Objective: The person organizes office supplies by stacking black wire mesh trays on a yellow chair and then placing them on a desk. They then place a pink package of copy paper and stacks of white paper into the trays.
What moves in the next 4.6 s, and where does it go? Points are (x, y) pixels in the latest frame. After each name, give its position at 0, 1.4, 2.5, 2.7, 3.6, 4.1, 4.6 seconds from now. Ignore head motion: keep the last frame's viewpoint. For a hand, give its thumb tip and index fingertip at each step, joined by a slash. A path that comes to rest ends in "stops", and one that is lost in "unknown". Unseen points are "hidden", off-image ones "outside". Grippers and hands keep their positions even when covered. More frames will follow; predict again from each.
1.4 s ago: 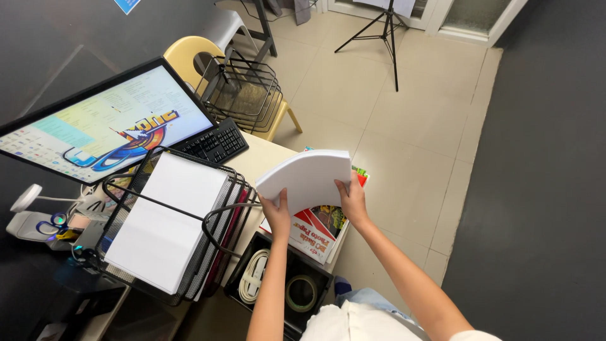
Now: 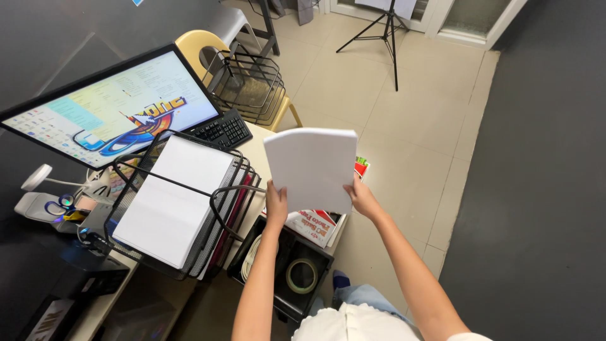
stack of white paper: (312, 170) (128, 266) (142, 209) (150, 204) (155, 206) (129, 223) (85, 315)
left hand: (284, 186)/(274, 176) (85, 272)/(98, 257) (110, 200)/(124, 192) (120, 191)/(132, 183) (125, 197)/(125, 188) (93, 210)/(110, 207) (40, 313)/(61, 299)
right hand: (345, 184)/(349, 165) (163, 266)/(169, 252) (167, 224)/(177, 221) (174, 216)/(186, 215) (178, 216)/(201, 211) (149, 237)/(163, 229) outside/(124, 321)

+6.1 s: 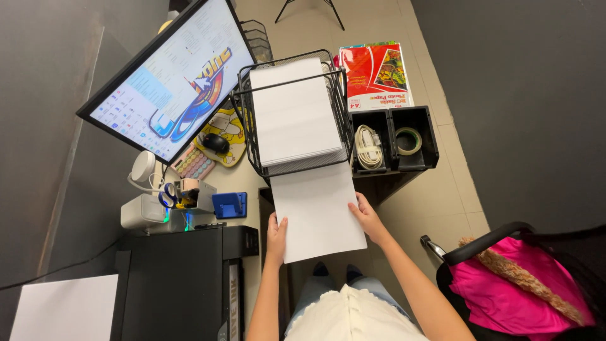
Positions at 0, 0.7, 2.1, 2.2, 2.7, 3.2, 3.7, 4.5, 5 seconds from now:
stack of white paper: (315, 201) (307, 189) (305, 175) (305, 174) (304, 169) (302, 170) (305, 168) (303, 168) (299, 166)
left hand: (285, 218)/(285, 210) (275, 201)/(273, 191) (272, 175)/(275, 169) (272, 173)/(275, 168) (273, 168)/(277, 163) (275, 180)/(272, 171) (276, 176)/(273, 169) (277, 175)/(276, 168) (270, 172)/(266, 174)
right hand: (349, 204)/(346, 194) (340, 206)/(337, 191) (339, 167)/(335, 158) (338, 167)/(336, 159) (337, 158)/(333, 150) (342, 163)/(337, 149) (342, 156)/(340, 147) (341, 158)/(339, 150) (335, 156)/(334, 147)

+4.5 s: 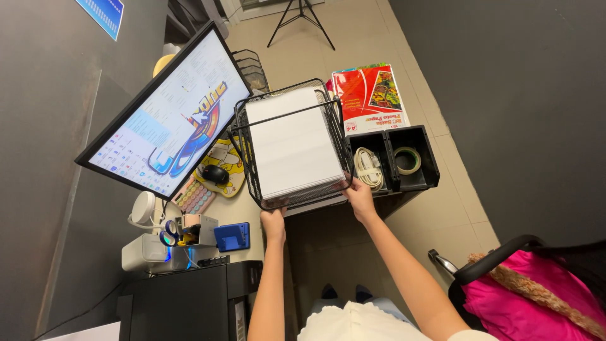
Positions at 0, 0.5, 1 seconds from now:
left hand: (279, 203)/(277, 195) (272, 200)/(268, 202) (263, 191)/(257, 194)
right hand: (342, 182)/(339, 173) (336, 180)/(334, 171) (331, 175)/(332, 169)

